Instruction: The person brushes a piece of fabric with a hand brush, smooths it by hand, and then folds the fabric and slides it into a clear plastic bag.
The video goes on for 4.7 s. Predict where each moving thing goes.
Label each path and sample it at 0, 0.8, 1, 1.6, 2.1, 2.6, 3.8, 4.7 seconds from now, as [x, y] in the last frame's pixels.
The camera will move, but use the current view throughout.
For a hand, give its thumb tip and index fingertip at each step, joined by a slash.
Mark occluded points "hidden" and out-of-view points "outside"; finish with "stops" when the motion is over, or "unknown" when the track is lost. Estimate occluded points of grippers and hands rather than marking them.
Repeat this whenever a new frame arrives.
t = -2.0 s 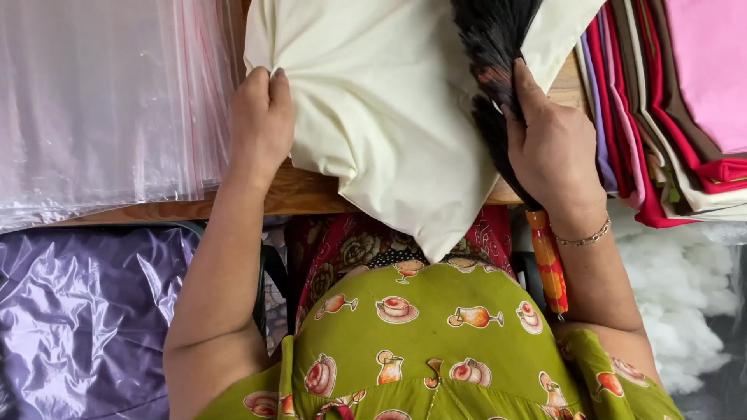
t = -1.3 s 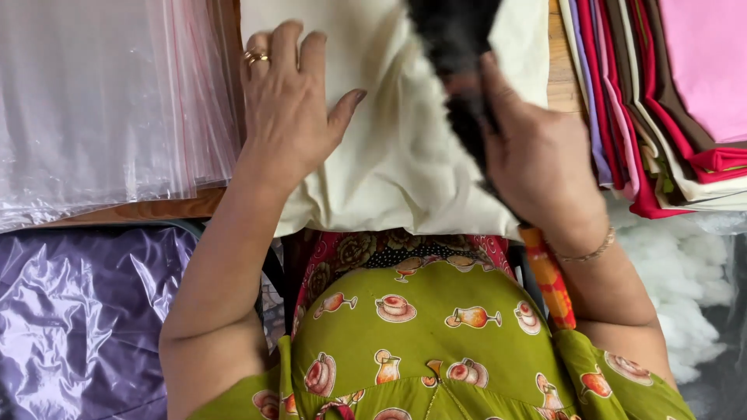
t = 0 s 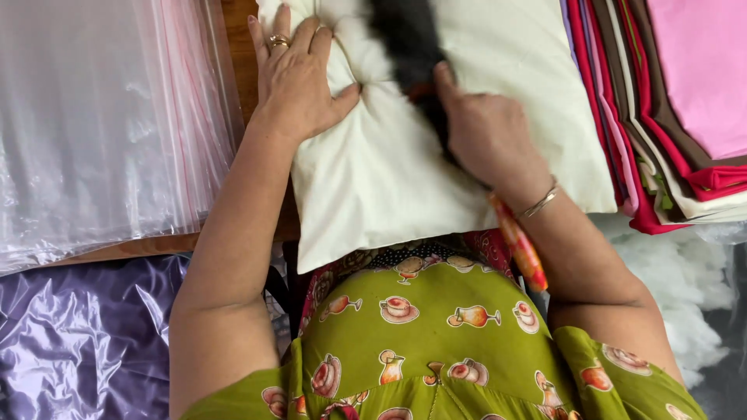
cream cushion: [426, 111] [390, 107] [383, 109] [393, 96] [407, 90] [418, 86] [420, 79] [418, 76]
black feather duster with orange handle: [426, 93] [550, 62] [540, 50] [570, 35] stops
left hand: [359, 88]/[327, 32] [256, 72]/[273, 68] [284, 64]/[259, 10] [330, 60]/[307, 8] [347, 70]/[336, 29] [361, 69]/[323, 1] [352, 21]/outside [349, 12]/outside
right hand: [465, 119]/[441, 64] [569, 74]/[565, 18] [541, 69]/[556, 18] [382, 29]/[375, 5] [404, 5]/outside outside outside outside

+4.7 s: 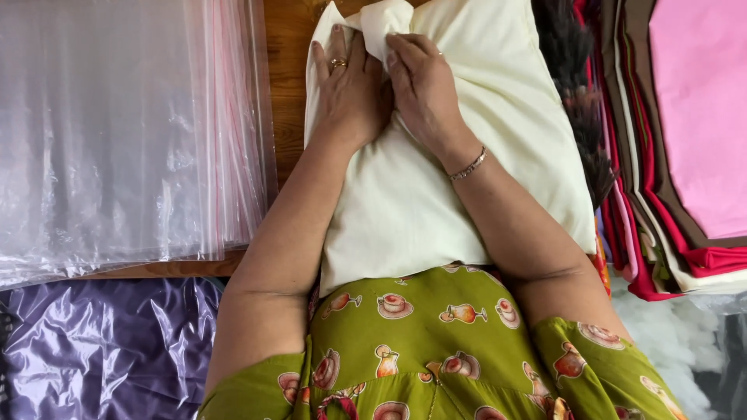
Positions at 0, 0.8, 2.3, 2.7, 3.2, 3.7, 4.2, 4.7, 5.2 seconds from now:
cream cushion: [444, 134] [442, 133] [448, 136] [449, 140] [416, 134] [414, 140] [411, 123] [420, 125] [430, 137]
left hand: [386, 72]/[377, 50] [375, 46]/[367, 2] [403, 70]/[381, 26] [406, 74]/[387, 26] [325, 80]/[342, 44] [404, 103]/[401, 52] [393, 68]/[395, 31] [411, 88]/[393, 39] [362, 105]/[334, 113]
right hand: [394, 54]/[386, 36] [381, 114]/[375, 105] [401, 72]/[403, 73] [401, 56]/[419, 68] [503, 18]/[526, 48] [423, 68]/[426, 74] [417, 120]/[422, 79] [365, 224]/[373, 183] [509, 171]/[492, 167]

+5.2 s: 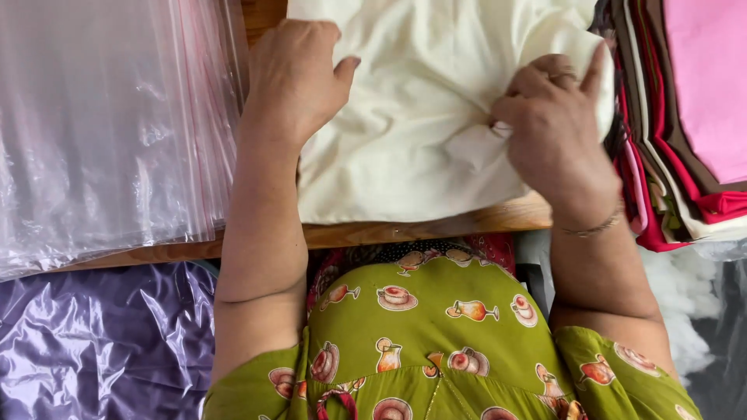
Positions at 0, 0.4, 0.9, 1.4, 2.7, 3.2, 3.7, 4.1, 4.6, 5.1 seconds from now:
cream cushion: [432, 93] [452, 95] [439, 95] [449, 87] [420, 113] [421, 112] [424, 110] [432, 111] [444, 114] [443, 111]
black feather duster with orange handle: [607, 35] [607, 35] [607, 35] [607, 35] [607, 35] [607, 35] [607, 35] [607, 35] [597, 60] [434, 148]
left hand: [355, 60]/[325, 71] [432, 43]/outside [430, 70]/[414, 8] [408, 32]/outside [398, 48]/outside [394, 53]/outside [401, 36]/outside [411, 46]/outside [404, 36]/outside [334, 1]/outside
right hand: [518, 126]/[499, 123] [476, 90]/[474, 94] [456, 111]/[441, 97] [425, 53]/[414, 49] [419, 43]/[417, 5] [406, 32]/outside [461, 45]/outside [480, 101]/[487, 52] [611, 93]/[616, 92] [481, 170]/[463, 124]

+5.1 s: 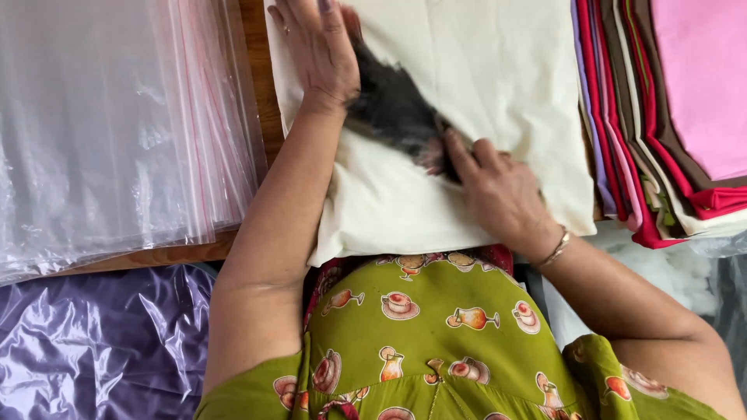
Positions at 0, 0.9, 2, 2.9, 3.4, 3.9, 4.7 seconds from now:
cream cushion: [438, 111] [443, 103] [449, 110] [414, 112] [408, 123] [422, 135] [452, 159]
black feather duster with orange handle: [430, 146] [518, 64] [470, 117] [514, 111] [518, 113] [524, 173] [469, 153]
left hand: [329, 3]/outside [385, 18]/outside [433, 156]/[405, 96] [404, 215]/[396, 151] [449, 169]/[414, 111] [379, 153]/[412, 119] [364, 81]/[319, 42]
right hand: [477, 169]/[458, 123] [542, 76]/[539, 62] [502, 131]/[497, 103] [535, 119]/[539, 105] [529, 137]/[538, 126] [524, 172]/[516, 134] [508, 142]/[484, 97]

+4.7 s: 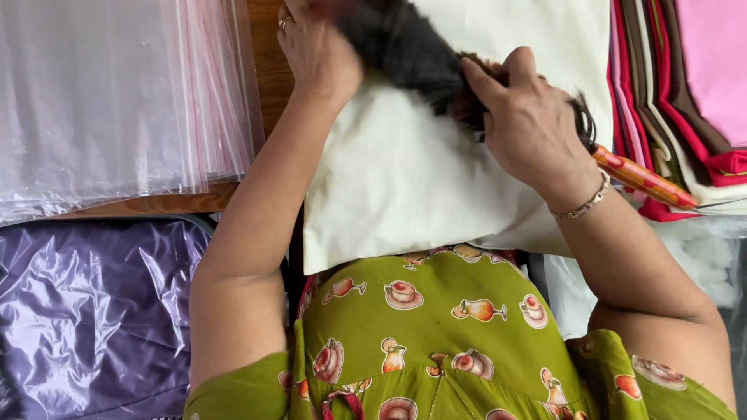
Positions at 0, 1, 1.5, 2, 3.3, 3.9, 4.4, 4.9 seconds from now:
cream cushion: [449, 123] [440, 104] [438, 108] [436, 112] [438, 99] [421, 99] [440, 63] [415, 52]
black feather duster with orange handle: [455, 91] [475, 52] [487, 48] [447, 68] [557, 34] [480, 60] outside [540, 48]
left hand: [361, 38]/outside [332, 11]/outside unknown
right hand: [503, 93]/[479, 45] [510, 72]/[493, 7] [519, 71]/[505, 10] [475, 69]/[449, 38] [582, 51]/outside [528, 76]/[519, 11] outside [568, 22]/[571, 28]

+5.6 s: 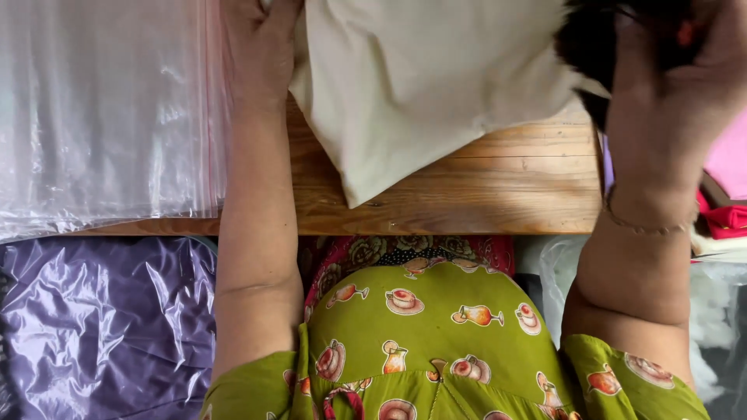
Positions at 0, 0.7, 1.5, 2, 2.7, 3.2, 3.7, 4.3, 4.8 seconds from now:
cream cushion: [426, 58] [432, 100] [420, 85] [399, 118] [425, 106] [397, 117] [414, 117] [403, 123] [401, 127]
black feather duster with orange handle: [607, 47] [476, 75] [537, 26] [471, 34] [398, 84] [525, 34] [484, 39] [463, 73] [467, 87]
left hand: outside [418, 128]/[390, 75] [416, 157]/[425, 156] [440, 150]/[424, 84] [445, 167]/[439, 126] [452, 151]/[413, 87] [461, 81]/[426, 3] [431, 52]/[426, 10] [432, 64]/outside
right hand: [623, 26]/[658, 21] [511, 95]/[496, 50] [561, 34]/outside [500, 38]/[477, 8] [442, 83]/[412, 63] [535, 35]/[547, 31] [508, 46]/[505, 6] [496, 81]/[471, 56] [485, 90]/[473, 70]

